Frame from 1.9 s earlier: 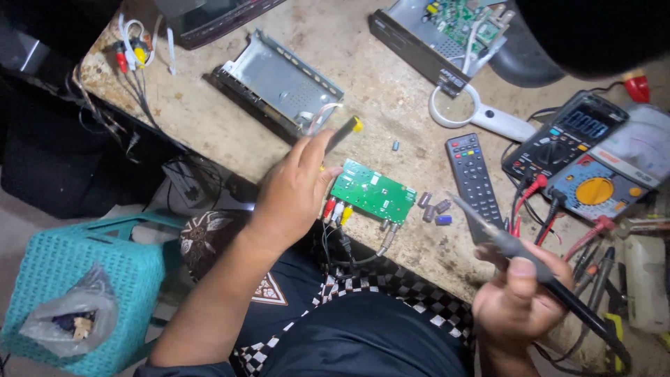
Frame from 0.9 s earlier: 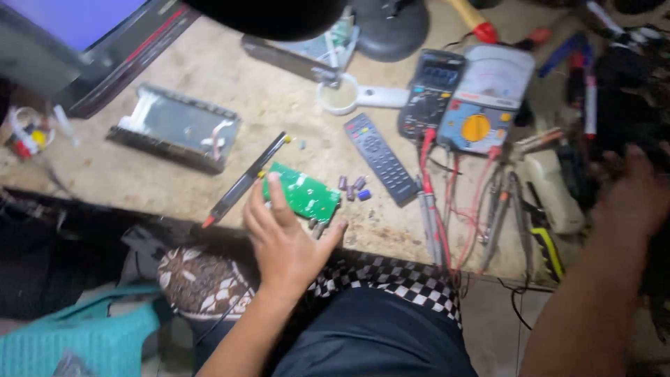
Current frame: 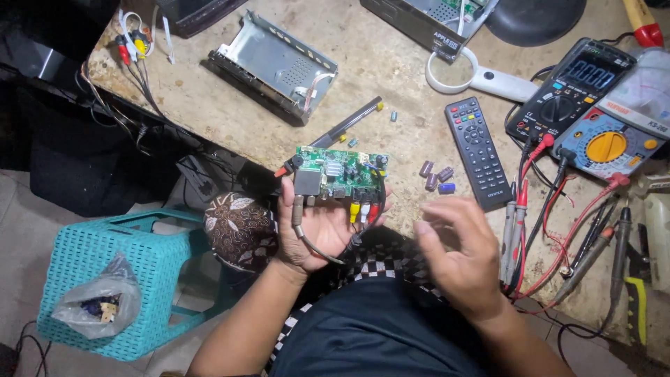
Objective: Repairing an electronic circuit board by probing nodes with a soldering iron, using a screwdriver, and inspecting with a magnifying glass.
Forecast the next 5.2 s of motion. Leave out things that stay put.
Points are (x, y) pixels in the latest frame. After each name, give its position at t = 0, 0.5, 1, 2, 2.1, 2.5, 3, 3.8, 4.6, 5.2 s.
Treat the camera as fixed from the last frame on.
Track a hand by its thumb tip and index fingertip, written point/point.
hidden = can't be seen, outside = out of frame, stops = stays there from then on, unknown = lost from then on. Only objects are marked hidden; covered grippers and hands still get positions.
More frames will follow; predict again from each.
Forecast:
green circuit board: (340, 175) (327, 173) (353, 129) (405, 66) (396, 63) (373, 55) (373, 135) (366, 133) stops
white magnifying glass: (477, 76) (477, 76) (477, 76) (477, 76) (477, 76) (477, 76) (477, 76) (477, 76) (494, 85) (435, 171)
left hand: (284, 180)/(357, 162) (268, 178)/(342, 159) (284, 144)/(385, 118) (307, 96)/(322, 86) (289, 90)/(332, 73) (250, 94)/(418, 33) (322, 132)/(394, 126) (322, 132)/(386, 127) (309, 138)/(389, 128) (310, 137)/(365, 125)
right hand: (419, 226)/(421, 208) (364, 208)/(374, 202) (334, 210)/(346, 174) (336, 191)/(353, 152) (333, 196)/(346, 150) (325, 183)/(342, 135) (388, 242)/(397, 214) (528, 98)/(515, 90) (525, 114)/(503, 73) (473, 195)/(474, 154)

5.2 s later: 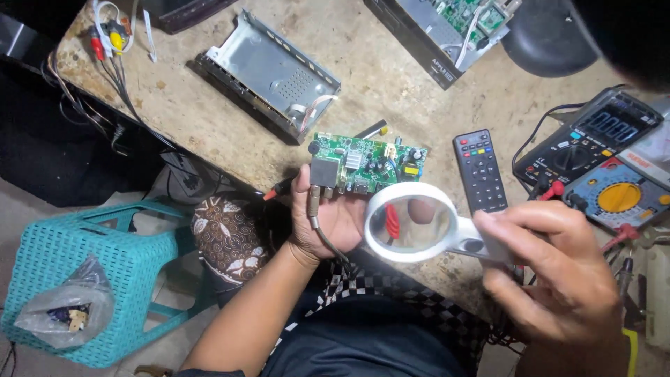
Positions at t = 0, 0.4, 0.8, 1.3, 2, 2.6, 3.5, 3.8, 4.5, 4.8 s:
green circuit board: (367, 164) (371, 167) (372, 166) (372, 168) (371, 174) (391, 207) (383, 189) (377, 186) stops
white magnifying glass: (445, 230) (474, 258) (477, 257) (480, 264) (478, 270) (473, 195) (467, 112) (465, 108) (471, 107) (471, 107)
left hand: (305, 165)/(367, 153) (304, 169)/(403, 163) (304, 165)/(402, 160) (306, 168)/(405, 168) (303, 177)/(404, 170) (371, 252)/(363, 169) (419, 231)/(332, 177) (286, 251)/(250, 211) (296, 221)/(295, 222) (237, 202)/(236, 190)
right hand: (483, 255)/(489, 214) (491, 280)/(513, 242) (494, 278)/(517, 243) (501, 289)/(518, 250) (500, 292)/(519, 255) unknown

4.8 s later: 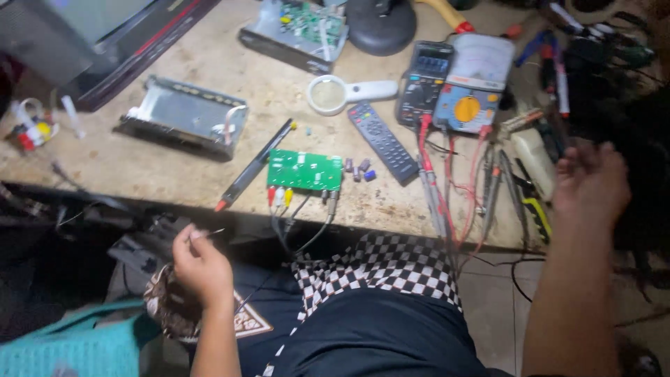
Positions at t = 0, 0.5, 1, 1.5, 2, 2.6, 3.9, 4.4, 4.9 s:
soldering iron: (560, 134) (497, 141) (414, 151) (302, 164) (295, 122) (312, 128) (360, 184) stops
thin solder wire: (211, 232) (197, 282) (206, 239) (270, 200) hidden hidden (266, 184) stops
left hand: (195, 238)/(191, 229) (105, 269)/(128, 251) (155, 218)/(182, 228) (242, 192)/(251, 204) (238, 205)/(250, 202) (238, 204)/(245, 214) (244, 184)/(247, 181) stops

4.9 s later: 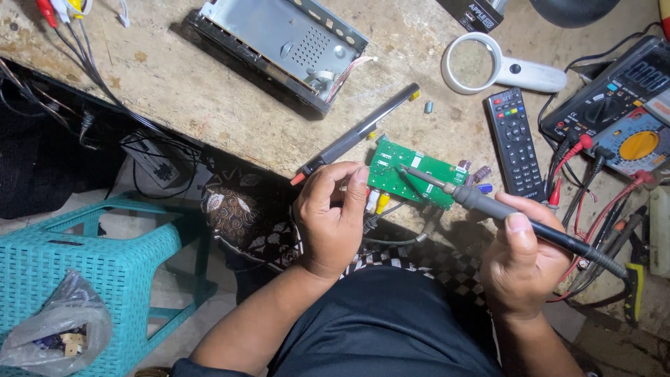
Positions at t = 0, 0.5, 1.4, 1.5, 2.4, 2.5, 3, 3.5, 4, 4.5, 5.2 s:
soldering iron: (500, 213) (498, 214) (495, 214) (495, 214) (492, 221) (493, 221) (493, 223) (491, 222) (493, 222) (492, 220) (490, 215)
black and yellow desoldering pump: (356, 133) (356, 133) (356, 133) (356, 133) (356, 133) (356, 133) (356, 133) (356, 133) (351, 130) (340, 141) (266, 186)
thin solder wire: (373, 171) (381, 171) (382, 171) (383, 171) (385, 170) (386, 170) (380, 172) (333, 239) hidden hidden hidden
left hand: (362, 172)/(361, 168) (368, 173)/(368, 168) (372, 174)/(371, 168) (373, 173)/(371, 167) (375, 172)/(374, 166) (375, 172)/(374, 166) (370, 176)/(369, 172) (261, 181)/(262, 176) (307, 163)/(297, 157) (323, 176)/(316, 157) (301, 209)/(294, 185)
right hand: (515, 217)/(504, 197) (508, 217)/(497, 201) (505, 219)/(497, 202) (504, 219)/(498, 203) (501, 228)/(494, 209) (500, 228)/(494, 209) (502, 228)/(495, 210) (499, 229)/(493, 210) (499, 229)/(493, 209) (499, 225)/(493, 207) (496, 219)/(489, 201)

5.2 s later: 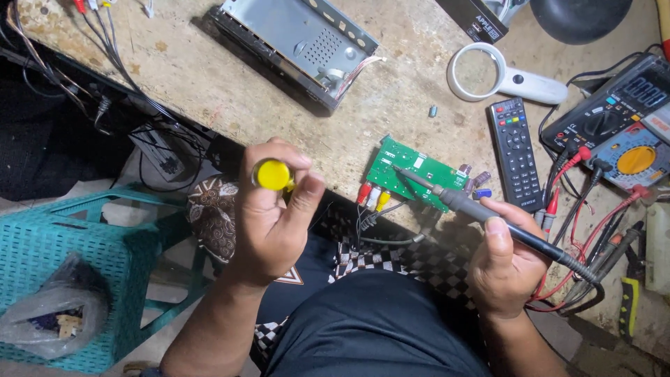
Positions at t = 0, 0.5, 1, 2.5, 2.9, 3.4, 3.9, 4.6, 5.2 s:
green circuit board: (417, 175) (417, 175) (417, 175) (417, 175) (417, 175) (417, 175) (419, 200) (436, 212) (429, 202)
soldering iron: (489, 218) (488, 217) (489, 217) (500, 224) (504, 224) (517, 186) (498, 190) (543, 222) (500, 192)
black and yellow desoldering pump: (274, 175) (230, 162) (303, 163) (211, 145) (269, 183) (360, 188) (342, 226) (403, 275) (431, 263)
left hand: (309, 192)/(303, 171) (239, 181)/(267, 163) (328, 169)/(328, 150) (224, 162)/(254, 148) (244, 215)/(295, 195) (378, 200)/(357, 168) (381, 224)/(364, 205) (431, 264)/(434, 260) (445, 243)/(436, 233)
right hand: (495, 222)/(489, 205) (495, 221)/(489, 204) (496, 221)/(490, 206) (507, 231)/(502, 208) (513, 234)/(509, 211) (470, 215)/(490, 199) (430, 221)/(471, 198) (480, 243)/(520, 230) (454, 214)/(481, 200)

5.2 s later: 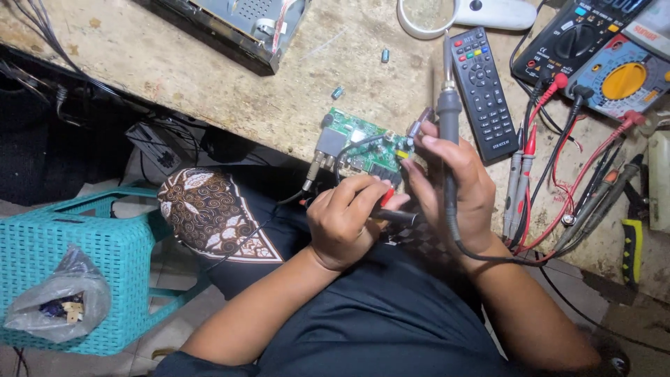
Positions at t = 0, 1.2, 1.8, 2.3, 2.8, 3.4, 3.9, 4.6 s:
green circuit board: (365, 149) (329, 111) (329, 111) (329, 111) (329, 111) (329, 111) (329, 111) (321, 164)
soldering iron: (448, 131) (467, 195) (465, 193) (465, 190) (467, 191) (488, 203) (497, 188) (478, 252)
black and yellow desoldering pump: (377, 214) (118, 166) (278, 107) (294, 102) (294, 100) (224, 121) (312, 133) (277, 157)
left hand: (399, 194)/(388, 185) (119, 178)/(170, 179) (320, 116)/(300, 89) (334, 110)/(318, 86) (331, 108)/(321, 86) (277, 126)/(265, 112) (339, 158)/(301, 112) (327, 170)/(288, 151)
right hand: (406, 163)/(425, 142) (457, 198)/(464, 177) (453, 196)/(459, 175) (456, 192)/(458, 173) (456, 193)/(460, 174) (481, 205)/(484, 184) (488, 206)/(511, 180) (459, 253)/(478, 238)

